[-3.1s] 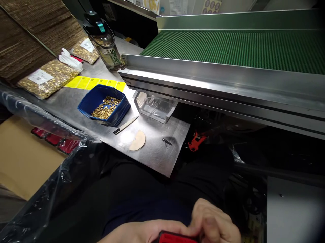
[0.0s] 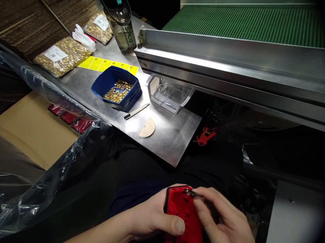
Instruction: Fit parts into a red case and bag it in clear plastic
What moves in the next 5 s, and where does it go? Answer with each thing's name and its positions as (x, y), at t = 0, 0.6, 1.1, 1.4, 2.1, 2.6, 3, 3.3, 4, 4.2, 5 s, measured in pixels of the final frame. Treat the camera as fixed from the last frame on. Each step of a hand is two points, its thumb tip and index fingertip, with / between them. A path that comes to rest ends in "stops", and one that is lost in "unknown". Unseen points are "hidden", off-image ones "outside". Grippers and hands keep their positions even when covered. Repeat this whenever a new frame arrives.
red and black plastic case: (183, 216) (176, 221) (181, 225) (181, 223) (179, 220) (175, 213) (159, 175) (175, 183) (164, 180) (160, 177) (136, 193)
small metal clippers: hidden (185, 153) (188, 201) (186, 202) (192, 187) (170, 138) (168, 136) stops
left hand: (187, 235)/(196, 201) (172, 209)/(194, 200) (174, 227)/(205, 214) (175, 224)/(203, 212) (172, 216)/(198, 207) (165, 202)/(185, 188) (164, 170)/(158, 157) (170, 161)/(172, 159) (164, 196)/(165, 160) (159, 183)/(162, 159) (132, 169)/(147, 166)

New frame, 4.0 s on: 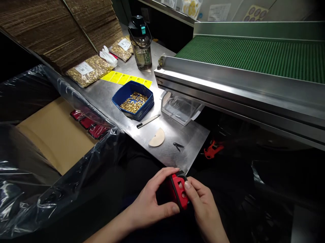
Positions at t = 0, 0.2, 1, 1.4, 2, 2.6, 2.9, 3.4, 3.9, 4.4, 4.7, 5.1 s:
red and black plastic case: (179, 191) (175, 187) (149, 202) (148, 195) (154, 200) (154, 201) (153, 202) (151, 201) stops
beige half-round pad: (157, 138) (157, 138) (157, 138) (153, 136) (157, 199) (165, 196) (162, 206) (163, 197) (160, 191) (156, 203) (158, 190) (163, 199)
left hand: (181, 207)/(179, 171) (175, 193)/(176, 169) (146, 177)/(159, 175) (142, 176)/(151, 172) (154, 172)/(166, 180) (153, 173)/(163, 181) (153, 174)/(163, 182) (152, 173)/(162, 182) (151, 172)/(161, 181) (151, 173)/(161, 180) (150, 172)/(160, 179) (148, 173)/(159, 177)
right hand: (184, 181)/(182, 197) (179, 183)/(176, 196) (167, 151)/(169, 155) (150, 141)/(154, 136) (165, 209)/(159, 205) (168, 207)/(166, 208) (165, 207)/(164, 209) (164, 205)/(165, 208) (163, 203)/(164, 205) (164, 204)/(164, 207) (163, 200)/(163, 201) (163, 201)/(163, 202)

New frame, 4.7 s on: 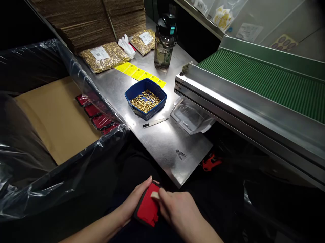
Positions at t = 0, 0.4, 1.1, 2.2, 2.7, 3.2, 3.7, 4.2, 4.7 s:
red and black plastic case: (149, 205) (154, 205) (147, 203) (85, 236) outside (124, 214) (188, 242) (179, 233) (170, 219)
beige half-round pad: (156, 196) (160, 206) (160, 144) stops
orange air blow gun: (211, 163) (211, 163) (215, 161) (135, 222) (148, 212) (190, 219) (211, 162) (210, 164) (210, 165)
left hand: (152, 177)/(159, 186) (150, 177)/(158, 182) (132, 180)/(142, 172) (95, 196)/(107, 185) (109, 239)/(120, 190) (118, 178)/(128, 170) (157, 180)/(167, 176) (154, 180)/(163, 178) (153, 176)/(160, 176)
right hand: (161, 208)/(161, 210) (161, 210)/(160, 210) (209, 165)/(203, 162) (150, 228)/(149, 223) (153, 220)/(156, 212) (202, 225)/(193, 207) (210, 166)/(209, 157) (217, 167)/(212, 158) (217, 168)/(213, 157)

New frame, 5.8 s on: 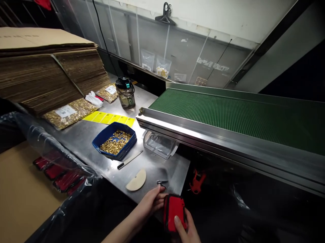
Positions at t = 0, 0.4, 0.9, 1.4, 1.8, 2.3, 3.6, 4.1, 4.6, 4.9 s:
red and black plastic case: (175, 213) (169, 202) (175, 204) (175, 204) (175, 204) (175, 204) (170, 197) (172, 200) (180, 193) (189, 194)
small metal clippers: (162, 183) (159, 160) stops
small clear plastic bag: hidden hidden hidden (164, 147) (173, 179) (169, 199) (146, 212) (149, 216) (163, 229) (154, 210)
left hand: (160, 186)/(166, 190) (158, 171)/(158, 172) unknown
right hand: (177, 215)/(179, 207) (169, 204)/(175, 193) unknown

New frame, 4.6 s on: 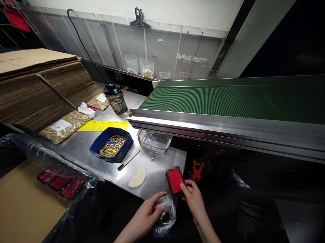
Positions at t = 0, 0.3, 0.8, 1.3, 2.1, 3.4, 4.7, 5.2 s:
red and black plastic case: (175, 180) (182, 179) (170, 198) (176, 192) (173, 195) (165, 220) (163, 227) (161, 235)
small clear plastic bag: (165, 215) (155, 200) (165, 192) (170, 181) (171, 185) (168, 218) (169, 233) (166, 239)
left hand: (164, 205)/(166, 195) (152, 191)/(149, 200) (160, 183)/(162, 186) (159, 189)/(164, 188) (163, 186)/(157, 182) (161, 226)/(172, 202) outside/(170, 214) outside/(165, 214)
right hand: (182, 183)/(184, 183) (189, 184)/(192, 179) (181, 209)/(176, 195) (180, 203)/(185, 195) (178, 208)/(177, 189) (177, 214)/(178, 199) outside/(182, 229) (174, 226)/(174, 227)

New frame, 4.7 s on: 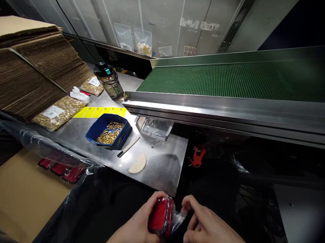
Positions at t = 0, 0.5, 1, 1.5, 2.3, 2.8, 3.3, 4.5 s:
red and black plastic case: (161, 216) (160, 221) (164, 227) (169, 218) (169, 215) (167, 211) (165, 207) (167, 207)
small clear plastic bag: (168, 217) (165, 222) (166, 225) (169, 217) (171, 213) (165, 219) (167, 207) (167, 206)
left hand: outside/(169, 199) outside/(164, 200) (162, 234)/(166, 209) (164, 241)/(169, 219) (168, 234)/(167, 192) unknown
right hand: (187, 239)/(180, 212) (173, 211)/(173, 211) (173, 209)/(174, 224) (174, 207)/(177, 215) (177, 196)/(181, 202) (176, 227)/(178, 223) (177, 218)/(177, 217) (165, 208)/(168, 205)

